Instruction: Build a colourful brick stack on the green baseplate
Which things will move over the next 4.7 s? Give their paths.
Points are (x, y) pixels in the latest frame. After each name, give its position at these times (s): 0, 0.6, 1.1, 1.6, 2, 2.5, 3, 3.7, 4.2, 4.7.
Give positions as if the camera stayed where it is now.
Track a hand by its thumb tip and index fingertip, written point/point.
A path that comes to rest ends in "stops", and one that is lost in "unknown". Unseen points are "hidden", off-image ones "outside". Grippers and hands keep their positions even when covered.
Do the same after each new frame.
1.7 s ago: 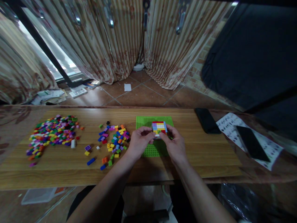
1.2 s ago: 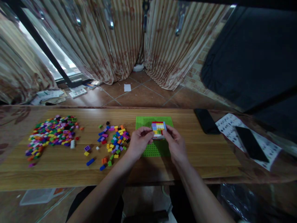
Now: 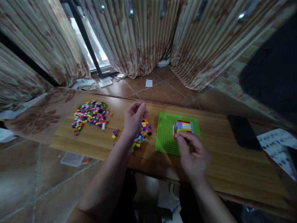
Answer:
long blue brick: (116, 144) (116, 144) (116, 144) (114, 146) (130, 147) (193, 137) (189, 135) stops
left hand: (147, 104)/(147, 108) (113, 97)/(113, 100) (84, 97)/(84, 100) (78, 98)/(78, 100) (99, 98)/(99, 97) (175, 125)/(173, 118) (183, 131)/(182, 122) (187, 131)/(178, 120) stops
right hand: (180, 138)/(177, 135) (135, 158)/(131, 155) (131, 158)/(129, 150) (116, 148)/(113, 145) (129, 146)/(124, 148) (198, 139)/(194, 137) (194, 137)/(190, 135) (199, 133)/(195, 135) (193, 133)/(192, 134) (194, 133)/(193, 134)

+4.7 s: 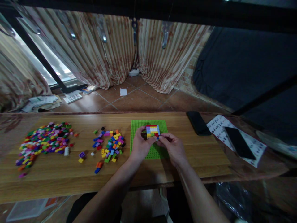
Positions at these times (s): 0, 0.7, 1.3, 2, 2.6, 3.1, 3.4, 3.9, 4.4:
left hand: (156, 137)/(148, 128) (152, 133)/(148, 128) (152, 133)/(148, 128) (131, 121)/(131, 123) (81, 118)/(79, 118) (66, 121)/(66, 121) (45, 126)/(47, 125) (47, 126)/(47, 126) (105, 122)/(105, 120)
right hand: (159, 136)/(161, 136) (161, 131)/(160, 133) (155, 132)/(157, 128) (176, 131)/(172, 128) (126, 162)/(123, 164) (115, 168)/(111, 167) (112, 169)/(110, 169) (92, 155)/(92, 159) (156, 133)/(154, 132)

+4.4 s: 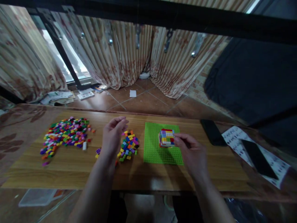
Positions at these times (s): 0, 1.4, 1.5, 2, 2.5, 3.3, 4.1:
left hand: (128, 121)/(126, 120) (164, 137)/(162, 135) (164, 137)/(163, 135) (164, 137)/(163, 135) (164, 137)/(163, 136) (164, 137)/(163, 135) (157, 129)/(162, 126)
right hand: (176, 138)/(173, 137) (178, 141)/(178, 139) (178, 141)/(177, 139) (177, 140)/(175, 139) (178, 140)/(175, 141) (175, 140)/(177, 139) (191, 129)/(178, 125)

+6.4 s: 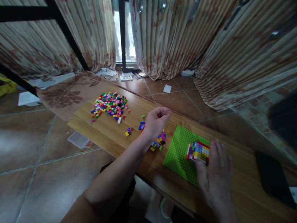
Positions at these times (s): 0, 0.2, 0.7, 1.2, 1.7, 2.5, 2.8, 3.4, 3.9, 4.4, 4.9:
magenta brick: (164, 136) (164, 136) (164, 136) (164, 136) (164, 136) (164, 135) (173, 137) (216, 144) (201, 139) (200, 141) (200, 142)
left hand: (170, 116)/(170, 111) (165, 113)/(164, 109) (157, 108)/(155, 104) (143, 100)/(140, 96) (152, 109)/(150, 106) (144, 120)/(146, 122) (152, 118)/(154, 119) (188, 139)/(194, 135) (195, 143)/(204, 140) stops
right hand: (198, 160)/(212, 142) (185, 159)/(202, 143) (186, 157)/(202, 142) (161, 152)/(159, 144) (163, 149)/(161, 146) (165, 137)/(163, 133) (177, 139)/(172, 132) (222, 147)/(216, 141) (206, 144)/(201, 141) (205, 145)/(201, 143) (205, 145)/(200, 143)

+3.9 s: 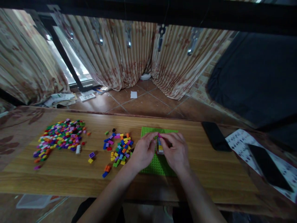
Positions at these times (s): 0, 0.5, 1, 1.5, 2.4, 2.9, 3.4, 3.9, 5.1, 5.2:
pink brick: hidden (114, 135) (114, 135) (114, 135) hidden hidden (146, 139) (159, 139) hidden hidden
left hand: (155, 140)/(161, 134) (155, 141)/(162, 135) (156, 142)/(162, 135) (138, 132)/(144, 130) (109, 145)/(114, 143) (113, 143)/(115, 143) (149, 142)/(149, 139) (158, 140)/(157, 139) (156, 145)/(166, 138) (155, 146)/(166, 139)
right hand: (162, 138)/(158, 137) (161, 139)/(159, 138) (161, 139)/(158, 139) (173, 136)/(171, 133) (172, 137)/(170, 135) (172, 137)/(171, 135) (160, 145)/(161, 137) (162, 144)/(161, 136) (160, 142)/(160, 135) (160, 142)/(160, 136)

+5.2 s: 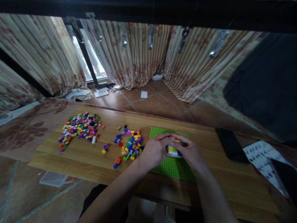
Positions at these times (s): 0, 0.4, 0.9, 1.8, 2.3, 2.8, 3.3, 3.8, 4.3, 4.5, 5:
long yellow brick: (137, 136) (137, 136) (137, 136) (137, 136) (137, 136) (137, 136) (142, 138) (148, 139) (156, 141) (161, 146) (184, 136)
left hand: (165, 145)/(177, 140) (165, 144)/(177, 140) (164, 142)/(176, 140) (165, 141)/(170, 134) (143, 129)/(149, 125) (132, 136)/(136, 136) (135, 137)/(138, 136) (137, 139)/(139, 138) (158, 139)/(157, 145) (165, 142)/(163, 149) (165, 133)/(166, 135)
right hand: (170, 142)/(170, 136) (173, 141)/(171, 134) (173, 140)/(170, 137) (173, 140)/(169, 137) (188, 137)/(184, 133) (163, 159)/(159, 157) (161, 158)/(157, 157) (160, 158)/(156, 158) (173, 149)/(170, 144) (168, 152)/(165, 142) (190, 140)/(187, 139)

